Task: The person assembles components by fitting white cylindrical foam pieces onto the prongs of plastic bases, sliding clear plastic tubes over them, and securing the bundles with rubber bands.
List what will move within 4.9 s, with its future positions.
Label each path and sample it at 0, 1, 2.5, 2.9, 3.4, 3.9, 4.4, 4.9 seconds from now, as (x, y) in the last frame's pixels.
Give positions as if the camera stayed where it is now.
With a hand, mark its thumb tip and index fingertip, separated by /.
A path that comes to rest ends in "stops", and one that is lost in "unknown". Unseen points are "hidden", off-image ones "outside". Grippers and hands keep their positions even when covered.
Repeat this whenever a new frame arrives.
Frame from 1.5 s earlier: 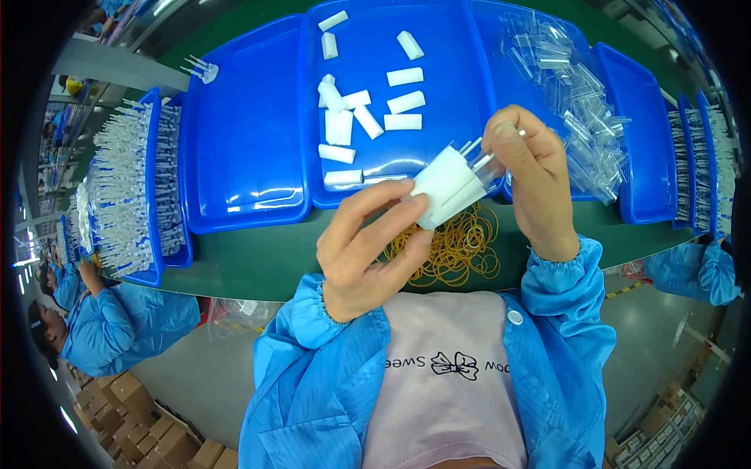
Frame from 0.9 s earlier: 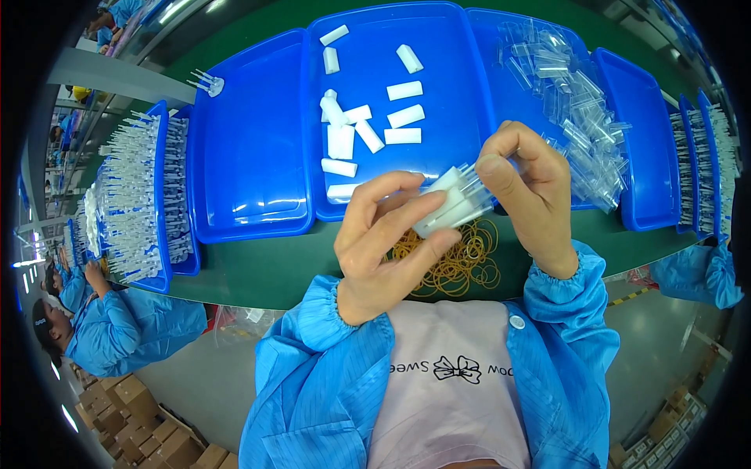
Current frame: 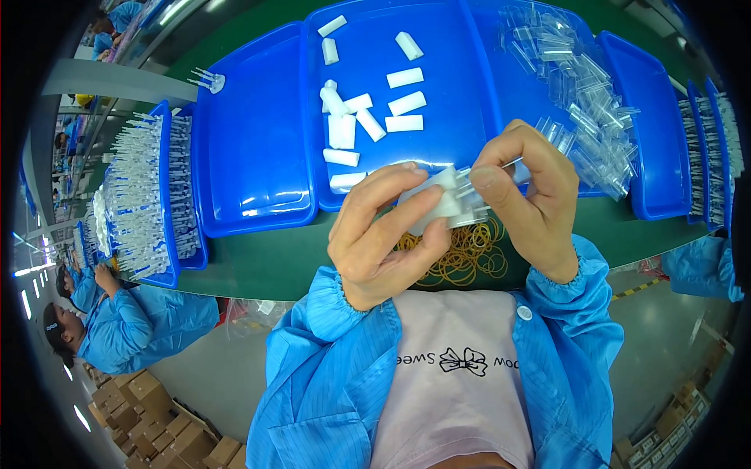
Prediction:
pronged base assembly with foam pieces and clear tubes: (444, 202) (444, 186) (447, 183) (450, 188) (427, 199) (418, 190) (422, 197) (420, 204)
clear plastic tube: hidden hidden hidden hidden hidden hidden (536, 162) (483, 192)
left hand: (440, 214)/(435, 189) (416, 209)/(404, 161) (422, 222)/(405, 178) (425, 232)/(408, 186) (433, 230)/(413, 180) (412, 222)/(394, 182) (421, 222)/(405, 183) (430, 238)/(411, 202)
right hand: (468, 173)/(482, 172) (504, 144)/(488, 153) (491, 203)/(500, 177) (486, 216)/(492, 188) (462, 235)/(454, 214) (555, 66)/(552, 49) (540, 151)/(550, 104) (469, 202)/(510, 164)

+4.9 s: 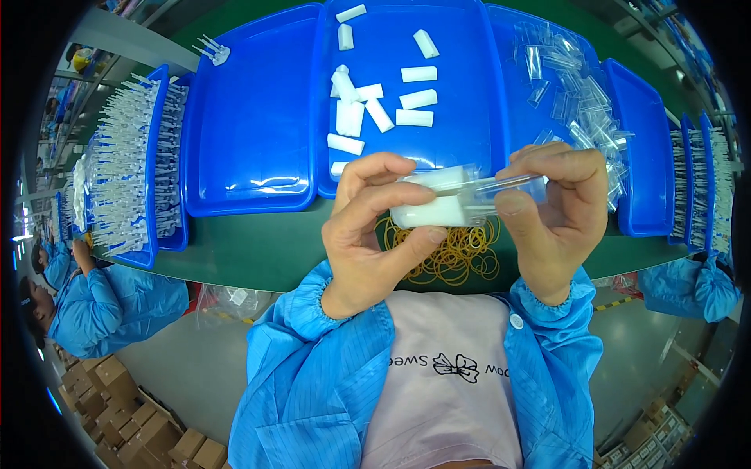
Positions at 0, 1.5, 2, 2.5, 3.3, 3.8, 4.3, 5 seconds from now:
pronged base assembly with foam pieces and clear tubes: (434, 198) (450, 180) (469, 206) (448, 193) (287, 172) (313, 194) (414, 208) (427, 202)
clear plastic tube: (505, 191) (501, 188) (482, 221) hidden hidden hidden hidden hidden
yellow rubber band: hidden hidden hidden hidden hidden hidden (468, 212) (485, 217)
left hand: (440, 234)/(427, 194) (432, 220)/(412, 162) (449, 241)/(436, 193) (448, 221)/(454, 138) (284, 152)/(301, 103) (373, 201)/(335, 124) (457, 231)/(454, 170) (480, 228)/(463, 144)
right hand: (490, 199)/(533, 167) (528, 189)/(535, 173) (496, 230)/(511, 212) (447, 241)/(453, 210) (443, 211)/(447, 208) (456, 205)/(457, 202) (480, 203)/(483, 197) (499, 206)/(524, 174)

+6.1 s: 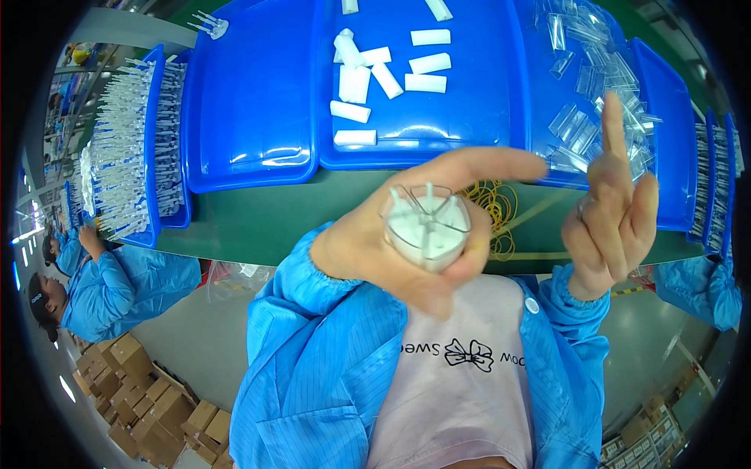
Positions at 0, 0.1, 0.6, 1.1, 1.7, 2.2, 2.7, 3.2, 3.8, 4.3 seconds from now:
pronged base assembly with foam pieces and clear tubes: (426, 224) (445, 225) (468, 223) (481, 197) (425, 197) (446, 212) (493, 207) (502, 173) (507, 194) (499, 201)
yellow rubber band: (534, 211) (514, 198) (508, 244) (437, 237) (461, 273) (499, 242) (502, 196) (501, 150) (508, 188) (499, 205)
left hand: (433, 331)/(521, 172) (474, 282)/(491, 140) (493, 262)/(512, 147) (502, 228)/(511, 119) (376, 108)/(447, 172) (418, 157)/(503, 141) (504, 229)/(471, 77) (502, 224)/(470, 94) (495, 258)/(472, 110) (482, 276)/(480, 114)
right hand: (650, 167)/(602, 98) (645, 140)/(590, 78) (483, 304)/(439, 327) (465, 324)/(408, 341) (499, 319)/(513, 304) (539, 236)/(516, 148) (472, 246)/(468, 163) (500, 218)/(519, 140) (524, 251)/(520, 135) (495, 252)/(512, 161)

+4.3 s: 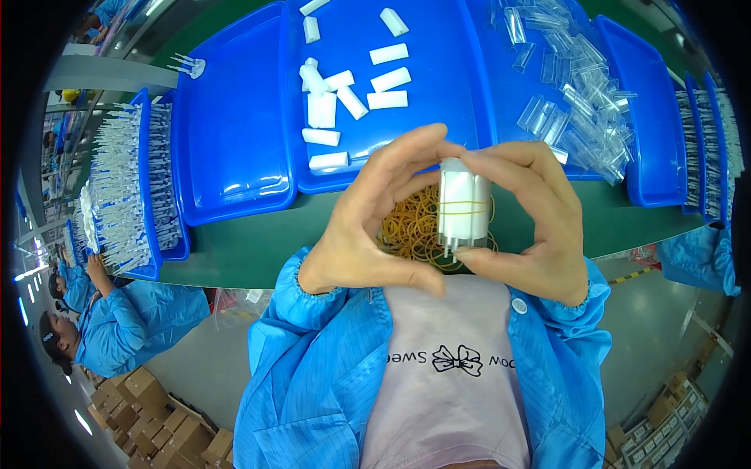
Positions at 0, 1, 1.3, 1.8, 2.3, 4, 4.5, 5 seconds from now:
pronged base assembly with foam pieces and clear tubes: (464, 204) (432, 199) (443, 219) (421, 204) (290, 163) outside stops
yellow rubber band: (464, 208) (433, 206) (443, 227) (426, 217) (370, 179) hidden hidden hidden
white plastic pronged base: (192, 67) (192, 67) (192, 67) (192, 67) (192, 67) (202, 47) (257, 145) (371, 216)
white foam piece: (315, 5) (315, 5) (315, 5) (315, 5) (315, 5) outside (341, 3) (430, 137)
left hand: (456, 280)/(432, 122) (414, 193)/(421, 123) (412, 199)/(436, 141) (401, 190)/(428, 134) (306, 203)/(341, 118) (203, 58)/(196, 47) (244, 164)/(242, 147) (351, 239)/(354, 216)
right hand: (470, 255)/(470, 162) (449, 248)/(460, 155) (464, 274)/(462, 172) (447, 259)/(447, 156) (395, 205)/(358, 154) (319, 4)/(316, 5) (371, 12)/(361, 5) (466, 129)/(444, 94)

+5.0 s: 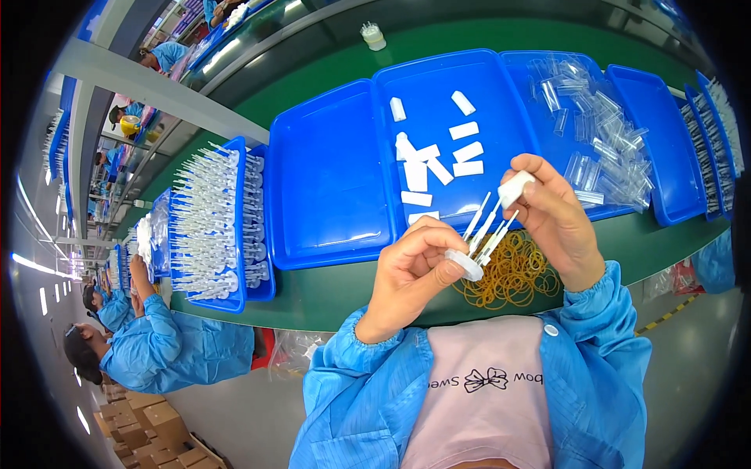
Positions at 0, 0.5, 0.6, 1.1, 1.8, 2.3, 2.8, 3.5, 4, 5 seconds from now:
white plastic pronged base: (474, 250) (497, 245) (500, 246) (482, 240) (513, 243) (507, 237) (503, 236) (506, 241) (463, 226) (472, 258)
white foam piece: (515, 189) (534, 190) (538, 194) (536, 185) (536, 218) (524, 215) (520, 214) (519, 236) (475, 210) (498, 242)
white foam piece: (464, 103) (464, 103) (464, 103) (464, 103) (464, 103) (464, 103) (464, 103) (464, 103) (464, 103) (520, 185)
left hand: (462, 266)/(463, 249) (486, 254)/(490, 240) (490, 258)/(493, 243) (471, 237)/(467, 231) (509, 266)/(513, 243) (504, 257)/(504, 219) (502, 255)/(498, 225) (500, 258)/(494, 215) (460, 247)/(453, 226) (469, 271)/(466, 255)
right hand: (533, 183)/(515, 161) (550, 181)/(526, 160) (552, 183)/(528, 163) (559, 188)/(543, 179) (540, 192)/(526, 176) (540, 203)/(535, 164) (534, 199)/(524, 170) (532, 222)/(532, 196) (504, 136)/(497, 117) (527, 175)/(512, 180)

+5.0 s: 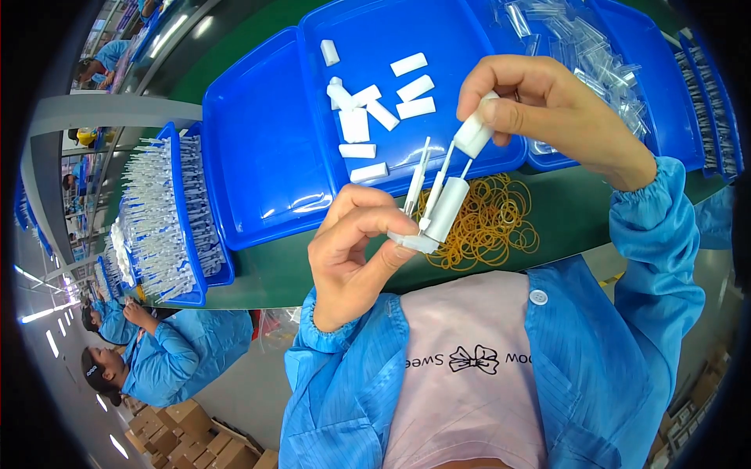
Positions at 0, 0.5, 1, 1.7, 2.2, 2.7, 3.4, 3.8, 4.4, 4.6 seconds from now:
white plastic pronged base: (420, 226) (425, 223) (431, 225) (421, 190) (394, 180) (413, 183) (415, 202) (409, 216) (420, 212) (413, 209)
white foam piece: (447, 209) (454, 209) (460, 209) (440, 172) (418, 160) (437, 166) (444, 181) (441, 198) hidden hidden
white foam piece: (476, 129) (467, 147) (468, 166) (425, 166) (404, 158) (428, 166) (431, 178) (430, 193) hidden hidden
white foam piece: (410, 64) (410, 64) (410, 64) (408, 65) (437, 64) (433, 109) (445, 120) (451, 129) (469, 182) (468, 106)
left hand: (417, 244)/(411, 224) (423, 241)/(421, 222) (430, 241)/(424, 218) (418, 212)/(405, 187) (381, 196)/(375, 175) (402, 197)/(397, 173) (419, 223)/(367, 176) (412, 235)/(338, 178) (429, 231)/(360, 176) (411, 226)/(340, 160)
right hand: (484, 117)/(464, 123) (475, 132)/(459, 140) (484, 139)/(467, 137) (415, 53)/(408, 43) (442, 47)/(434, 65) (430, 86)/(420, 98) (443, 86)/(431, 98) (450, 102)/(449, 103) (448, 144)/(439, 136) (453, 71)/(440, 52)

